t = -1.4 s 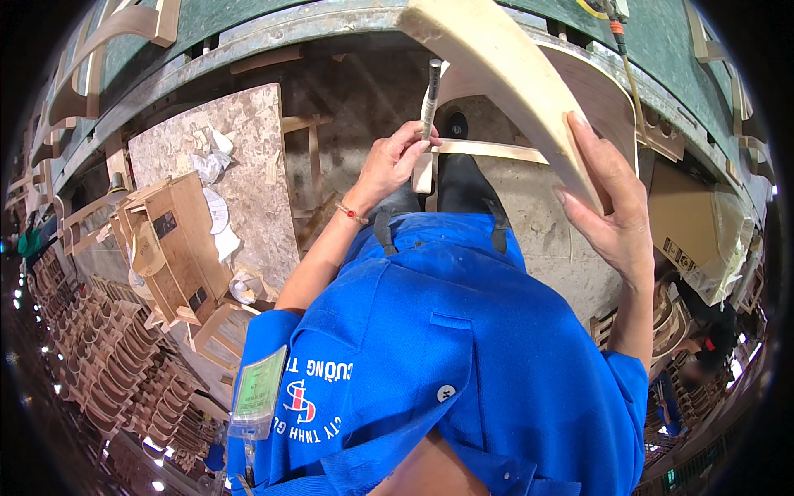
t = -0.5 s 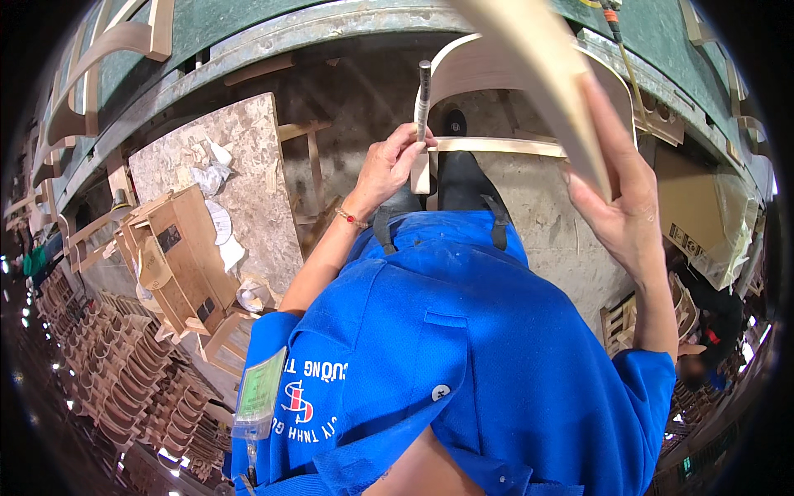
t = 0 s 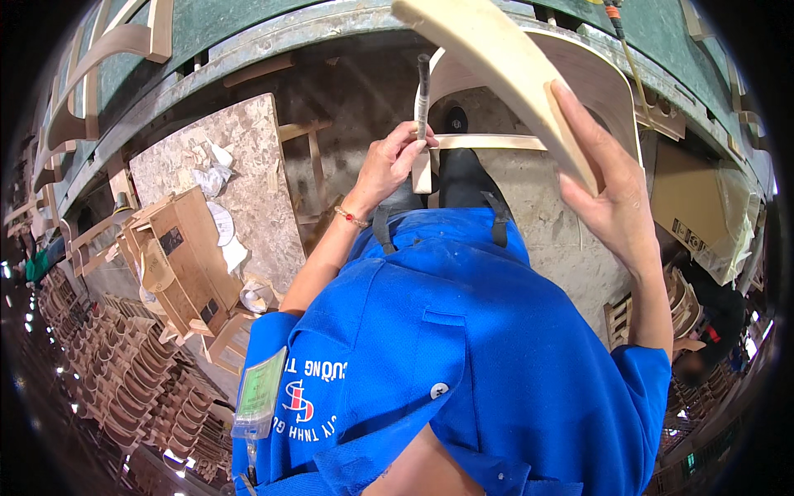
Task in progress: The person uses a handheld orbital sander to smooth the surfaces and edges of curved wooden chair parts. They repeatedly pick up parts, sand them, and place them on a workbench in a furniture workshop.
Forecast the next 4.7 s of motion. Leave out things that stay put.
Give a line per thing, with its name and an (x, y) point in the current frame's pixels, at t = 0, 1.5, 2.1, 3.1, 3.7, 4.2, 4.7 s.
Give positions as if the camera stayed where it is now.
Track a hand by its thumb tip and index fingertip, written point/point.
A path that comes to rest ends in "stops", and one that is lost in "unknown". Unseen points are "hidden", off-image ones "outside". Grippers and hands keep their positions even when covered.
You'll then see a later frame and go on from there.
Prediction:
curved light wooden stick: (515, 74) (388, 144) (455, 50) (526, 58) (595, 85) (584, 114) (692, 182)
thin chisel with white wrapped grip: (422, 99) hidden hidden hidden hidden (243, 231) (498, 92)
wooden chair frame with curved backrest: (564, 60) (552, 62) (562, 66) (533, 61) (500, 56) stops
left hand: (425, 140)/(432, 132) (246, 214)/(235, 205) (381, 157)/(365, 150) (389, 176)/(373, 159) (258, 257)/(255, 252) (254, 231)/(260, 233) (555, 133)/(536, 101)
right hand: (569, 179)/(557, 92) (425, 179)/(433, 149) (515, 83)/(520, 56) (580, 106)/(581, 76) (611, 135)/(612, 108) (591, 163)/(598, 133) (684, 214)/(690, 190)

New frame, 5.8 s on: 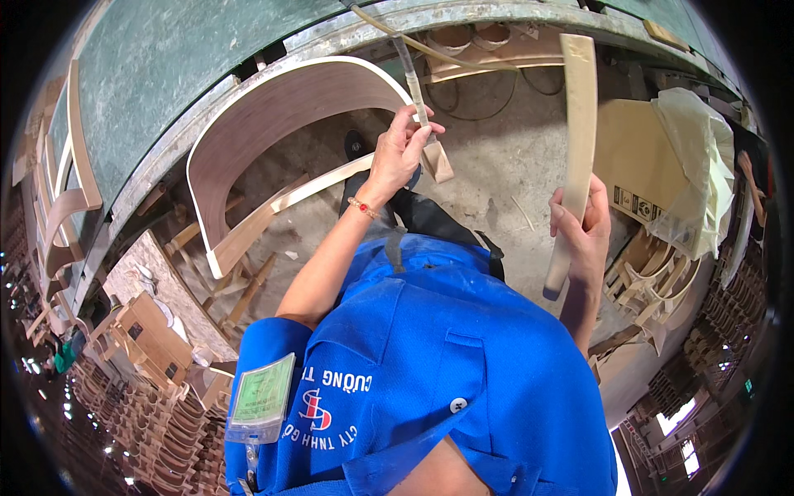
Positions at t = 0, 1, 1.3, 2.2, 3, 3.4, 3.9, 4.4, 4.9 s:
curved light wooden stick: (577, 161) (504, 119) (546, 106) outside stops
thin chisel with white wrapped grip: (413, 87) (435, 112) (393, 87) (179, 77) stops
wooden chair frame with curved backrest: (285, 102) (285, 102) (285, 102) (288, 123) (437, 190) (541, 370) (425, 107) hidden hidden
left hand: (431, 127)/(430, 115) (435, 139)/(438, 122) (412, 121)/(415, 109) (209, 209)/(213, 213) (305, 197)/(306, 193) (410, 341)/(443, 300) (78, 281)/(76, 184) unknown
right hand: (556, 208)/(574, 168) (548, 219)/(541, 148) (540, 169)/(557, 92) (405, 118)/(434, 100) (504, 331)/(504, 314) (503, 462)/(517, 449) (648, 390)/(667, 340) unknown

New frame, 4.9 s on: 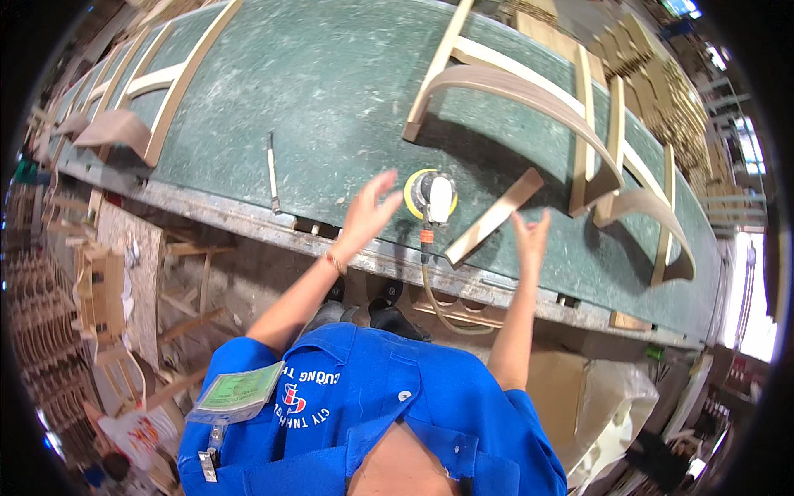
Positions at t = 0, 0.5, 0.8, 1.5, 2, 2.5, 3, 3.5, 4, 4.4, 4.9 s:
curved light wooden stick: (494, 217) (484, 218) (412, 182) (433, 193) (433, 193) (404, 169) (286, 179) (153, 291) (142, 293) stops
wooden chair frame with curved backrest: (114, 129) (114, 129) (114, 129) (114, 129) (114, 129) (114, 129) (114, 129) (114, 129) (114, 129) (96, 130) (44, 169)
orbital sander with yellow pad: (432, 196) (432, 196) (432, 196) (435, 194) (361, 186) (341, 188) (351, 191) (334, 185) (334, 185) (328, 184) (380, 188)
left hand: (403, 199)/(395, 171) (335, 279)/(335, 270) (331, 270)/(331, 260) (260, 238)/(261, 232) (224, 191)/(230, 185) (332, 187)/(320, 145) (240, 203)/(237, 194) (147, 313)/(135, 296) (154, 178)/(145, 164) (126, 131)/(136, 123) (32, 181)/(51, 145)
right hand: (518, 215)/(553, 205) (466, 235)/(491, 196) (397, 208)/(408, 169) (440, 200)/(464, 175) (372, 194)/(399, 167) (362, 204)/(381, 171) (377, 198)/(399, 166) (262, 123)/(260, 99) (227, 161)/(227, 144) (310, 173)/(322, 153) (375, 195)/(403, 169)

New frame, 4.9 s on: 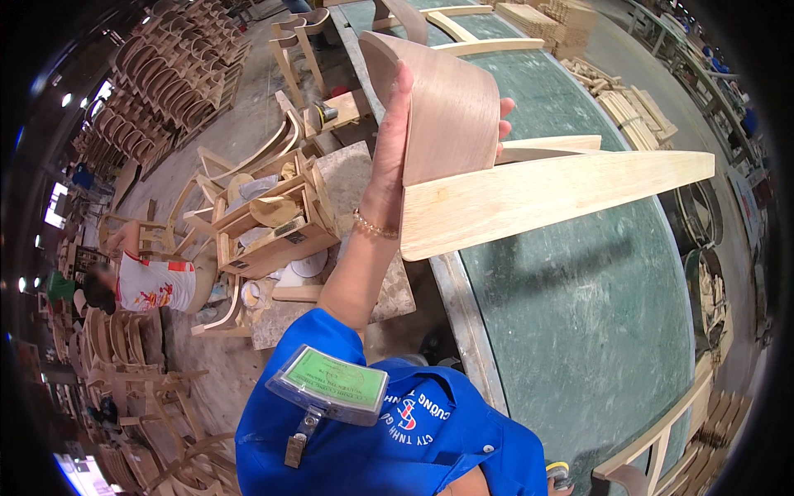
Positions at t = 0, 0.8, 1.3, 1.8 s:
wooden chair frame with curved backrest: (440, 105) (458, 131) (430, 66) hidden
orbital sander with yellow pad: (558, 476) (544, 349) stops
left hand: (391, 68)/(481, 85) (431, 39)/(455, 53) (238, 184)/(253, 180) (257, 298)/(255, 298)
right hand: (552, 475)/(576, 478) (559, 301)/(596, 274) (544, 126)/(533, 72) unknown

